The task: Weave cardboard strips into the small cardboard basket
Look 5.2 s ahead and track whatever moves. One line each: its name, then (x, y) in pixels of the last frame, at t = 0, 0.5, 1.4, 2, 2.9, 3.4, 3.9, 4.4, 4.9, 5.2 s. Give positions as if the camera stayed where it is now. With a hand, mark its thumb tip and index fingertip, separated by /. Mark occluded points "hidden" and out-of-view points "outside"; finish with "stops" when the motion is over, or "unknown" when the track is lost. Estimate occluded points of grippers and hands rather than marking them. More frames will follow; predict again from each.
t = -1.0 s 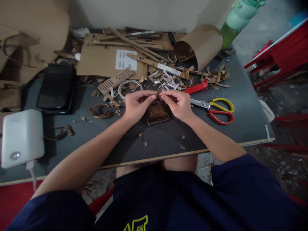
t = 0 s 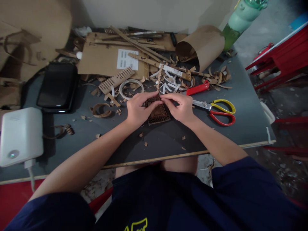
thin brown cardboard strip: (159, 81) (162, 83) (158, 81) (145, 88) (161, 90) (156, 81) (149, 82) (146, 81) (148, 86) (138, 80)
left hand: (161, 102)/(158, 94) (158, 98)/(159, 94) (159, 98)/(158, 94) (154, 91)/(151, 90) (156, 98)/(159, 88) (160, 103)/(160, 89) (160, 100)/(155, 88) (160, 101)/(153, 89) (163, 105)/(155, 94) (158, 98)/(150, 94)

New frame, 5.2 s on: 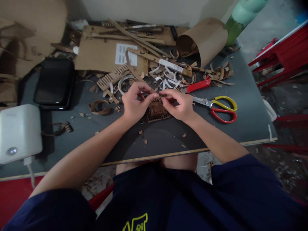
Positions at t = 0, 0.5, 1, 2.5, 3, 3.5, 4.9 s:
thin brown cardboard strip: (136, 76) (150, 76) (148, 75) (150, 80) (148, 83) (153, 82) (149, 82)
left hand: (157, 94)/(149, 90) (158, 97)/(158, 81) (156, 94)/(159, 86) (159, 99)/(158, 93) (163, 98)/(160, 101) (165, 100)/(160, 102) (160, 101)/(159, 103)
right hand: (163, 99)/(158, 94) (162, 97)/(160, 94) (164, 97)/(159, 94) (165, 100)/(163, 102) (166, 97)/(165, 98) (165, 99)/(164, 100) (162, 94)/(160, 97)

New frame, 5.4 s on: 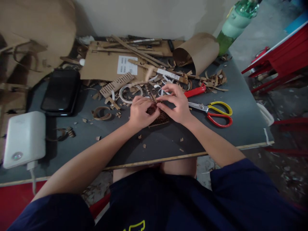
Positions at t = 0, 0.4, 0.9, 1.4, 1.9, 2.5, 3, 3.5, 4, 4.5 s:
thin brown cardboard strip: (150, 90) (155, 86) (155, 88) (157, 88) (153, 90) (152, 93) (152, 94) stops
right hand: (158, 104)/(157, 99) (160, 102)/(157, 102) (159, 103)/(159, 105) (159, 104)/(157, 105) (161, 104)/(158, 106) (160, 104)/(157, 104) (159, 104)/(154, 101) (157, 103)/(156, 103) stops

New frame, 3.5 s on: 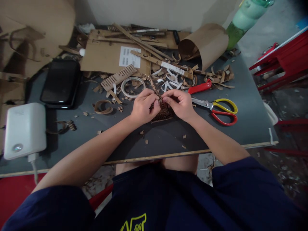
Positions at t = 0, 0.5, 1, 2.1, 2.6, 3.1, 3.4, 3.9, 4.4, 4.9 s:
thin brown cardboard strip: (154, 89) (154, 89) (154, 88) (155, 88) (158, 91) (161, 85) (163, 86) (164, 84) (165, 84) (165, 87)
left hand: (155, 100)/(158, 104) (156, 101)/(158, 104) (155, 100)/(158, 104) (157, 102)/(160, 105) (157, 97)/(156, 107) (161, 97)/(159, 94) (160, 97)/(160, 94) (159, 97)/(161, 94) (160, 99)/(163, 96) (161, 99)/(163, 98)
right hand: (161, 98)/(160, 98) (162, 98)/(161, 99) (163, 98)/(162, 98) (165, 95)/(164, 99) (167, 92)/(166, 97) (167, 95)/(161, 96) (162, 101)/(161, 84) (163, 99)/(159, 85) (167, 96)/(161, 96) (165, 95)/(163, 98)

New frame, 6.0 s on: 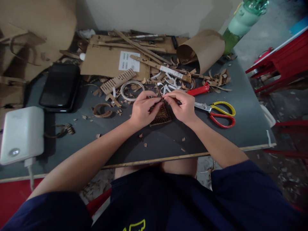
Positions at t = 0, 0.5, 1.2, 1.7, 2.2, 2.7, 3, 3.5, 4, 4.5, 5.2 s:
thin brown cardboard strip: (160, 94) (160, 94) (163, 98) (168, 94) (169, 94) (165, 96) (163, 93) (163, 99) (160, 94) (168, 94) (166, 95)
left hand: (159, 102)/(161, 100) (160, 104)/(162, 101) (160, 103)/(161, 100) (160, 103)/(163, 101) (161, 106)/(164, 104) (163, 111)/(167, 109) (165, 110)/(161, 102) (159, 102)/(157, 104) (159, 103)/(159, 105) (162, 106)/(160, 106) (164, 109)/(164, 109)
right hand: (165, 97)/(162, 98) (165, 96)/(163, 99) (166, 96)/(164, 99) (165, 95)/(163, 99) (165, 98)/(165, 102) (164, 96)/(166, 104) (162, 101)/(162, 105) (160, 104)/(157, 100) (164, 99)/(161, 103) (164, 98)/(166, 103) (166, 95)/(169, 105)

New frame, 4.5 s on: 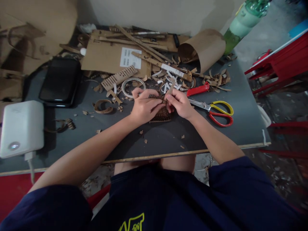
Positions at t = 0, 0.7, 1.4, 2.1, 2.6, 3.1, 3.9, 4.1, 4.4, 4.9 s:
thin brown cardboard strip: (169, 92) (167, 92) (171, 93) (172, 90) (175, 89) (175, 91) (172, 91) (169, 91) (170, 91) (171, 92)
left hand: (162, 103)/(161, 104) (165, 106)/(164, 106) (162, 102)/(161, 101) (164, 105)/(162, 105) (163, 106)/(163, 105) (165, 108)/(164, 108) (165, 112)/(166, 112) (167, 115)/(168, 118) (169, 114)/(168, 116) (162, 116)/(170, 118)
right hand: (166, 95)/(166, 101) (168, 92)/(170, 103) (164, 97)/(162, 97) (166, 96)/(168, 102) (164, 97)/(169, 105) (164, 101)/(164, 102) (164, 104)/(164, 105) (164, 104)/(167, 108) (163, 105)/(165, 108) (163, 104)/(165, 110)

